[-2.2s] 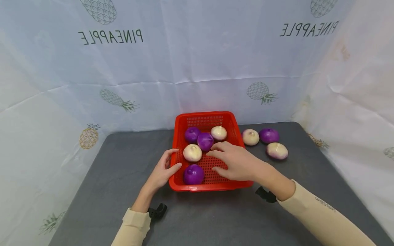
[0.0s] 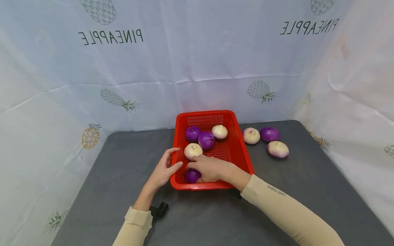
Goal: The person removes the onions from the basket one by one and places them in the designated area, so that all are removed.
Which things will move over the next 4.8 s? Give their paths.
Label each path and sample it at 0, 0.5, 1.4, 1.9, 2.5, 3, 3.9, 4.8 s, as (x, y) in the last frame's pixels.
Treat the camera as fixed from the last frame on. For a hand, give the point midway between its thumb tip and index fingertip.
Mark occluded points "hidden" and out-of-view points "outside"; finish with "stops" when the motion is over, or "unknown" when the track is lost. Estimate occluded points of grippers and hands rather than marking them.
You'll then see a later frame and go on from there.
purple onion: (195, 174) (201, 172) (215, 161) (227, 154) (248, 141) (256, 140) (256, 149) (257, 149)
right hand: (191, 179) (198, 175) (214, 165) (226, 158) (249, 145) (256, 143) (254, 149) (255, 150)

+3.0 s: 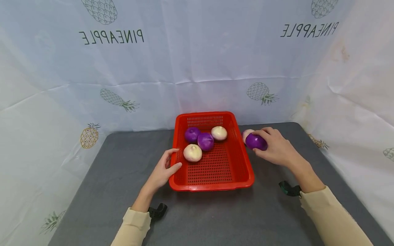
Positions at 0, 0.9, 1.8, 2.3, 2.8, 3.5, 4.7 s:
purple onion: (255, 141) (256, 150) stops
left hand: (179, 158) (179, 159) (179, 159) (179, 159) (179, 158) (179, 159) (191, 154)
right hand: (256, 144) (254, 151) (254, 152) (251, 147) (241, 158) (241, 163) (241, 164)

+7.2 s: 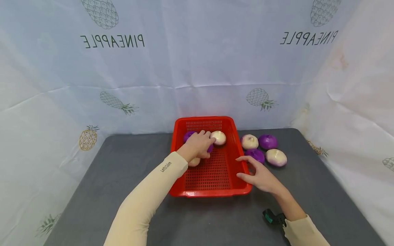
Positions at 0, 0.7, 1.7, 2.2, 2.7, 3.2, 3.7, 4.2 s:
purple onion: (206, 146) (207, 145) (176, 137) (157, 132) (146, 135) (142, 141) (138, 147) (137, 148)
left hand: (213, 149) (212, 148) (179, 138) (160, 132) (148, 136) (143, 142) (139, 147) (139, 148)

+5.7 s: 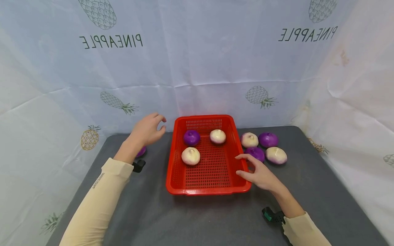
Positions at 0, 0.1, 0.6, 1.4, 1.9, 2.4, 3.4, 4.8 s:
white onion: (217, 137) (217, 137) (217, 137) (217, 137) (217, 137) (218, 136) (217, 137) (197, 135)
left hand: (164, 125) (167, 125) (182, 121) (207, 120) (217, 125) (223, 134) (223, 136) (199, 138)

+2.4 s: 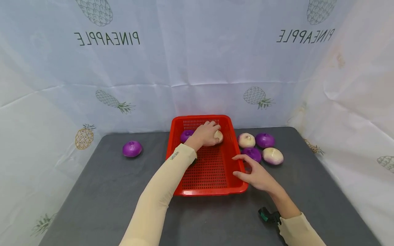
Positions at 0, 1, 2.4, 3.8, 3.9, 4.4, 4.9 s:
white onion: (215, 137) (214, 137) (194, 135) (154, 143) (154, 144) (152, 148) (152, 149)
left hand: (220, 134) (221, 137) (196, 138) (157, 144) (156, 146) (155, 149) (155, 150)

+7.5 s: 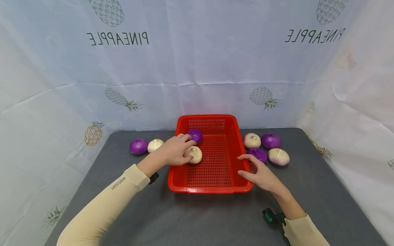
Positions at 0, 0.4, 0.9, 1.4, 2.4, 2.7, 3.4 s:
white onion: (193, 154) (194, 154) (194, 154) (194, 155) (190, 145) (181, 142) (160, 141)
left hand: (193, 152) (199, 158) (201, 156) (200, 158) (194, 148) (185, 145) (162, 144)

